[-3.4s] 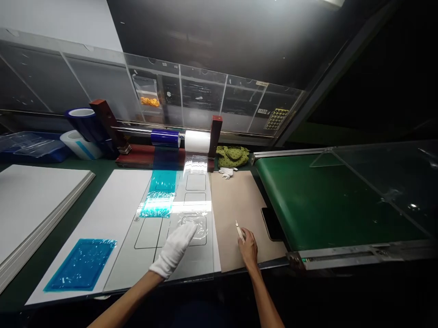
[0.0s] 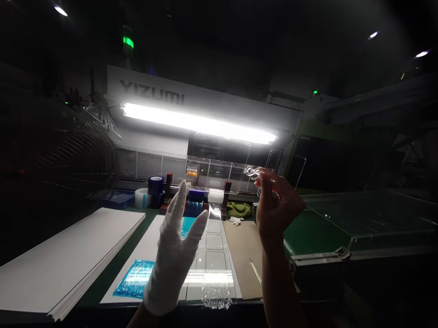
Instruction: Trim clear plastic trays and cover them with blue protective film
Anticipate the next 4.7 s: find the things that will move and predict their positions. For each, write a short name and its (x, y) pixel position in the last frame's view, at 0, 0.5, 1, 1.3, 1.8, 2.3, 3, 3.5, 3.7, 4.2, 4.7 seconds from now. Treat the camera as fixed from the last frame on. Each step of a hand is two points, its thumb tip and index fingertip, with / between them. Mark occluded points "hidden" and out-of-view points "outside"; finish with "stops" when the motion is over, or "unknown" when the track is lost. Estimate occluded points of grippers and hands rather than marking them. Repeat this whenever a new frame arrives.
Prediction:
clear plastic tray: (222, 169) (209, 192) (159, 188) (167, 176) (172, 172) (167, 187) (170, 268) (166, 285) (159, 296) (153, 317) (162, 313)
clear plastic tray: (285, 173) (253, 146) (231, 188) (240, 181) (240, 173) (231, 178) (216, 260) (211, 276) (206, 271) (206, 297) (210, 293)
curly clear plastic sprue: (253, 173) (232, 176) (208, 192) (217, 180) (221, 174) (210, 185) (195, 255) (186, 270) (180, 280) (178, 299) (185, 294)
left hand: (206, 213)/(187, 182) (198, 254)/(187, 225) (104, 222)/(110, 192) (129, 196)/(130, 168) (120, 192)/(133, 165) (125, 215)/(134, 191) (184, 308)/(169, 232) (175, 311)/(162, 252) (160, 321)/(160, 260) outside/(159, 271) outside/(173, 270)
right hand: (263, 175)/(258, 170) (230, 186)/(225, 179) (211, 205)/(206, 201) (220, 193)/(214, 190) (221, 188)/(213, 186) (210, 194)/(205, 194) (201, 254)/(198, 263) (192, 272)/(191, 281) (196, 291)/(191, 255) outside/(197, 257) outside/(198, 257)

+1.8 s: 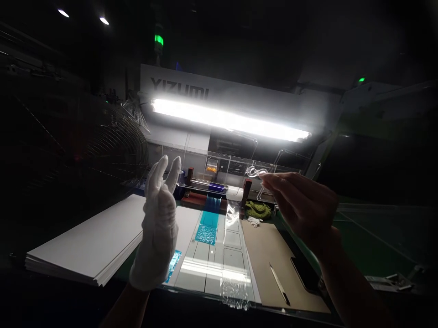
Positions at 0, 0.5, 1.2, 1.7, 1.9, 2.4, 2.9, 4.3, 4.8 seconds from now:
clear plastic tray: (212, 167) (202, 182) (198, 263) (193, 279) (187, 289) (182, 307) (188, 305) (228, 249) (221, 265)
clear plastic tray: (291, 173) (273, 178) (244, 263) (238, 279) (234, 273) (232, 299) (236, 296) (264, 243) (256, 242)
curly clear plastic sprue: (256, 172) (241, 183) (221, 254) (212, 268) (206, 276) (204, 296) (210, 291) hidden (249, 233)
left hand: (165, 184)/(173, 157) (164, 207)/(169, 183) (210, 306)/(197, 227) (200, 305)/(188, 245) (187, 312)/(187, 253) outside/(186, 263) outside/(197, 264) (233, 257)/(220, 236) (223, 258)/(225, 262)
right hand: (264, 189)/(257, 186) (247, 194)/(241, 193) (228, 254)/(225, 263) (219, 271)/(217, 280) (224, 293)/(218, 254) outside/(222, 256) outside/(224, 256) (261, 252)/(264, 224) (258, 247)/(260, 235)

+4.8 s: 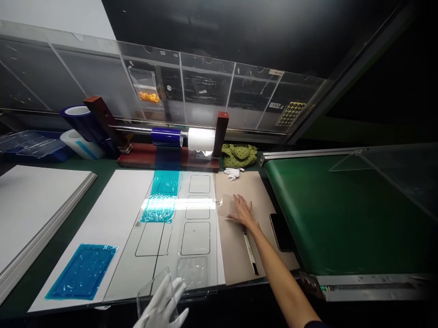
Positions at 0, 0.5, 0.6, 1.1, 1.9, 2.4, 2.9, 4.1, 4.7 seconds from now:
slim craft knife: (250, 253) (246, 246) (230, 274) outside hidden hidden outside (247, 248) (247, 248)
clear plastic tray: (154, 293) outside outside hidden hidden hidden outside outside (190, 242)
left hand: (151, 294)/(171, 267) outside/(156, 294) outside/(144, 327) unknown
right hand: (230, 216)/(235, 197) (246, 247)/(240, 249) (231, 278)/(223, 279) unknown

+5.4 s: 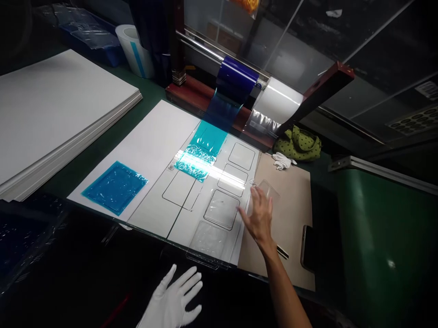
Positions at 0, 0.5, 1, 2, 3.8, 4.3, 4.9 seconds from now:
slim craft knife: (281, 251) (281, 251) (281, 251) (281, 251) (281, 251) (273, 242) (258, 291)
clear plastic tray: (268, 194) (274, 201) outside outside hidden hidden outside
curly clear plastic sprue: (261, 193) (264, 194) outside outside hidden hidden hidden
right hand: (241, 204)/(251, 187) (274, 196)/(268, 196) outside unknown

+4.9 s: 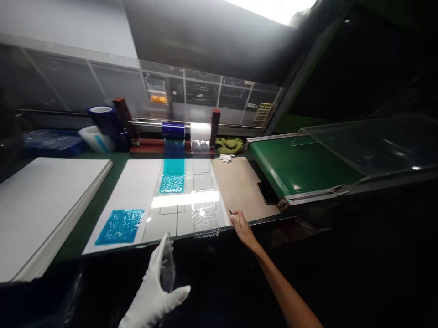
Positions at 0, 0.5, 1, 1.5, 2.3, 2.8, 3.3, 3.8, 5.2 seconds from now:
slim craft knife: (233, 214) (205, 302) outside outside outside (231, 240) (252, 205) (246, 200) (246, 200)
clear plastic tray: (168, 266) outside outside outside outside (166, 310) (187, 250) (200, 219) (201, 181)
left hand: (183, 278)/(165, 237) outside/(160, 285) outside/(166, 305) outside/(169, 298) outside/(165, 283) outside/(151, 267) (199, 253)/(166, 228) (189, 210)/(179, 196) (192, 213)/(165, 207)
right hand: (232, 216)/(231, 216) (204, 317)/(189, 313) outside outside outside (233, 246)/(225, 237) (235, 206)/(232, 196) (197, 235)/(198, 200) (208, 185)/(205, 166)

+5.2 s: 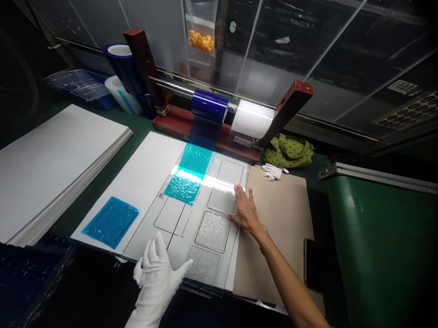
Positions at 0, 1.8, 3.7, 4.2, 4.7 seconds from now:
slim craft knife: (278, 277) (278, 277) (275, 283) (239, 280) (206, 254)
blue protective film strip: (190, 172) (173, 196) (160, 239) stops
left hand: (187, 256)/(155, 234) (155, 205)/(153, 202) unknown
right hand: (229, 211)/(235, 186) (166, 235)/(172, 239) (274, 269)/(269, 266) (230, 267)/(226, 261) (199, 246)/(197, 247)

